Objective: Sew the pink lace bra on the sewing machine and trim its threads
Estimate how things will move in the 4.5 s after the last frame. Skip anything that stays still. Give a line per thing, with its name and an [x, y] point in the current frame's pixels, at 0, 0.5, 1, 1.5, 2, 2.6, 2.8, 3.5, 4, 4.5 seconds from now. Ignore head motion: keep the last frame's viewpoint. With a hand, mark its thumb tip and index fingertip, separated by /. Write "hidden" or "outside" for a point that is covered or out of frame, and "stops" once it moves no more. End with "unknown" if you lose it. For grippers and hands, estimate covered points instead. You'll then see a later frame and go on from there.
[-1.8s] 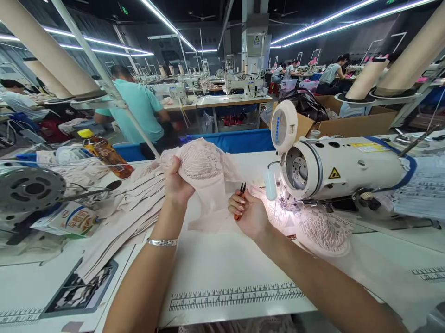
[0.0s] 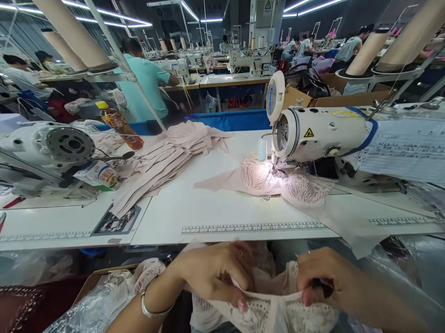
pink lace bra: [268, 307] [270, 298] [273, 305] [271, 309] [312, 293] [283, 292] [279, 285] [278, 284] [281, 279] [281, 281]
thread snips: [320, 285] [316, 249] [319, 252] [312, 275] [342, 291] [322, 293] [351, 287] [330, 301] [349, 275] [334, 277]
left hand: [251, 307]/[227, 300] [237, 239]/[224, 250] [239, 237]/[233, 254] [251, 236]/[241, 254] [309, 300]/[312, 276] [282, 268]/[276, 266] [266, 255]/[257, 253] [269, 260]/[263, 257] [264, 261]/[259, 258] [269, 263]/[263, 259]
right hand: [295, 290]/[311, 305] [304, 250]/[315, 272] [305, 251]/[318, 273] [319, 307]/[287, 287] [319, 288]/[340, 309] [307, 280]/[309, 298] [328, 284]/[335, 298] [312, 313]/[311, 311] [320, 271]/[320, 265] [312, 274]/[320, 285]

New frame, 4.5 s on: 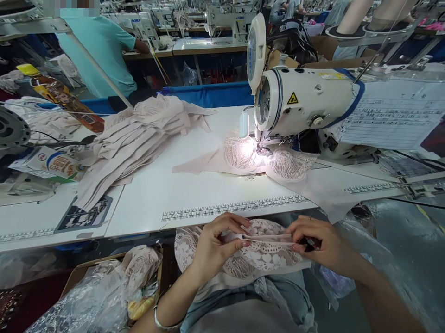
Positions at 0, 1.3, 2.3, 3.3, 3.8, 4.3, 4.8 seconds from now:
pink lace bra: [263, 253] [268, 247] [289, 253] [295, 255] stops
thread snips: [311, 243] [350, 237] [341, 234] [371, 228] [325, 227] stops
left hand: [251, 239]/[245, 237] [255, 232]/[252, 228] [297, 237]/[282, 246] [317, 229]/[300, 242] [315, 225]/[301, 235] [309, 228]/[301, 240] [318, 226]/[293, 224]
right hand: [292, 243]/[298, 251] [315, 237]/[323, 244] [317, 229]/[320, 239] [339, 213]/[326, 227] [319, 222]/[311, 231] [307, 223]/[303, 226] [309, 221]/[305, 230]

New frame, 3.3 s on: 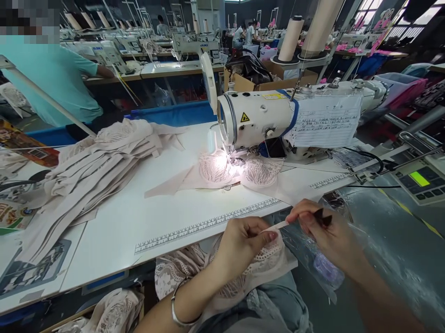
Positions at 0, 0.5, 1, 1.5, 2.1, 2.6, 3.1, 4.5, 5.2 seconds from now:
pink lace bra: [268, 259] [266, 259] [266, 261] [266, 261] [268, 258] [269, 260] [269, 258] [246, 254] [252, 252]
thread snips: [321, 218] [291, 225] [289, 227] [292, 228] [303, 229] [293, 229] [294, 231] [329, 222] [334, 221]
left hand: [282, 230]/[273, 244] [279, 226]/[273, 238] [276, 230]/[274, 242] [281, 226]/[265, 229] [275, 227]/[270, 237] [269, 231]/[274, 236] [271, 230]/[275, 237] [227, 241]/[222, 233] [224, 231]/[221, 225]
right hand: [296, 210]/[291, 225] [284, 222]/[282, 232] [274, 225]/[274, 228] [276, 222]/[277, 232] [283, 221]/[281, 223] [277, 222]/[278, 230] [277, 222]/[277, 229] [306, 213]/[306, 218] [305, 215]/[308, 225]

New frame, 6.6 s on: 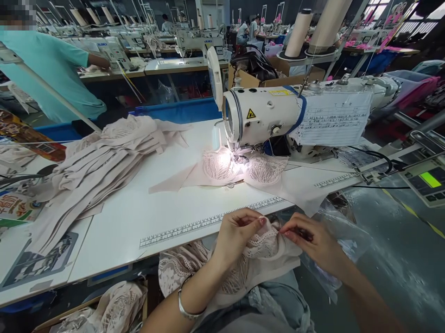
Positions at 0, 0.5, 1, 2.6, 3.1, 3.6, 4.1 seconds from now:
pink lace bra: [264, 254] [235, 272] [210, 287] [229, 237] [229, 237] hidden hidden
thread snips: [304, 234] [293, 244] [284, 252] hidden [254, 175] stops
left hand: [269, 217]/[264, 222] [280, 234]/[287, 221] [186, 292]/[177, 310] [230, 178]/[237, 174] [224, 175]/[232, 171] [223, 169]/[230, 169] [242, 183]/[239, 171]

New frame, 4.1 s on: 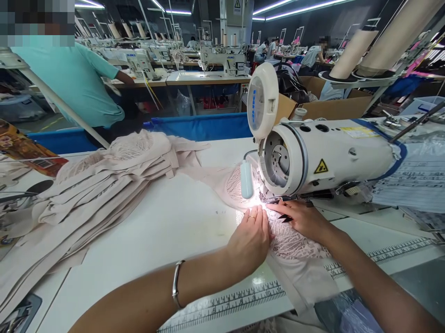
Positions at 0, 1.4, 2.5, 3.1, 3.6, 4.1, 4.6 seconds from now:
pink lace bra: [271, 222] [257, 228] [248, 216] [245, 209] [247, 208] [245, 207] [236, 202]
thread snips: [286, 218] [286, 221] [284, 225] [298, 224] [287, 228] [285, 226] [284, 227]
left hand: [270, 233]/[266, 213] [268, 234]/[266, 232] [259, 215]/[258, 217] [254, 217]/[257, 222] [256, 217]/[255, 221] [259, 225]/[257, 214] [264, 231]/[268, 230]
right hand: [293, 215]/[268, 206] [289, 216]/[270, 212] [290, 216]/[269, 216] [291, 220]/[283, 230] [289, 216]/[268, 216] stops

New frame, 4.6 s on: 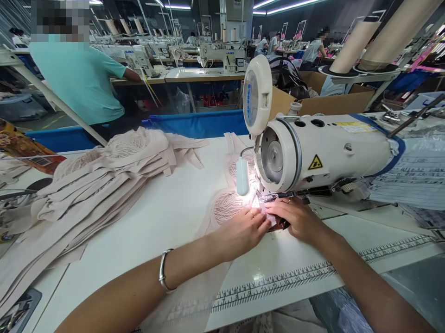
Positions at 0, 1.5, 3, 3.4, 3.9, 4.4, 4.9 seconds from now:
pink lace bra: [233, 199] [224, 180] [224, 173] stops
pink lace bra: hidden hidden [187, 273] [242, 269] [244, 279] [240, 270] [230, 281]
thread snips: [281, 224] [285, 220] [323, 332] [268, 291] [266, 268] [246, 259] [237, 287]
left hand: [261, 228]/[266, 227] [248, 203]/[258, 204] [131, 271]/[128, 247] [218, 263]/[214, 275] [246, 286]/[225, 304] [240, 287]/[241, 303] [221, 253]/[214, 272]
right hand: [285, 212]/[266, 212] [294, 217]/[269, 214] [277, 314]/outside [257, 294]/[246, 308] [249, 264]/[263, 278] [233, 259]/[249, 267] [234, 288]/[243, 299]

